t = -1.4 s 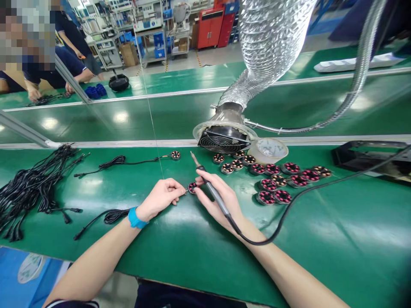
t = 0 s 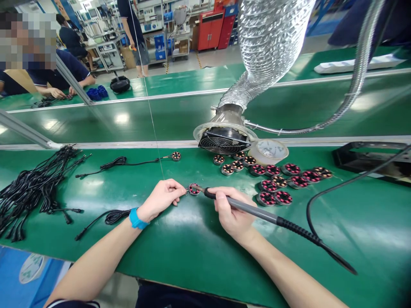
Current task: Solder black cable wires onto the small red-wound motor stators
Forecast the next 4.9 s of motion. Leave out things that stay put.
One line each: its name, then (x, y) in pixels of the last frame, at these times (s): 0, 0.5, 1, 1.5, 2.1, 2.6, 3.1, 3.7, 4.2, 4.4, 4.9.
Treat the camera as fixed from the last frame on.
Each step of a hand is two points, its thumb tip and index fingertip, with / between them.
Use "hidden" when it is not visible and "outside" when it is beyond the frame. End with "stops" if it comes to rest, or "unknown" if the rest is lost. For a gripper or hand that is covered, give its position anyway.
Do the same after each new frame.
grey soldering iron: (240, 205) (241, 207) (206, 201) (205, 203) (211, 202) (249, 206) (241, 205) (247, 203) (244, 202) (233, 198) (213, 193)
right hand: (218, 192)/(209, 194) (218, 193)/(208, 195) (195, 190)/(187, 178) (196, 192)/(186, 182) (200, 191)/(192, 180) (223, 191)/(214, 200) (217, 191)/(207, 200) (224, 189)/(213, 197) (219, 185)/(210, 187) (215, 182)/(207, 182) (207, 197)/(198, 171)

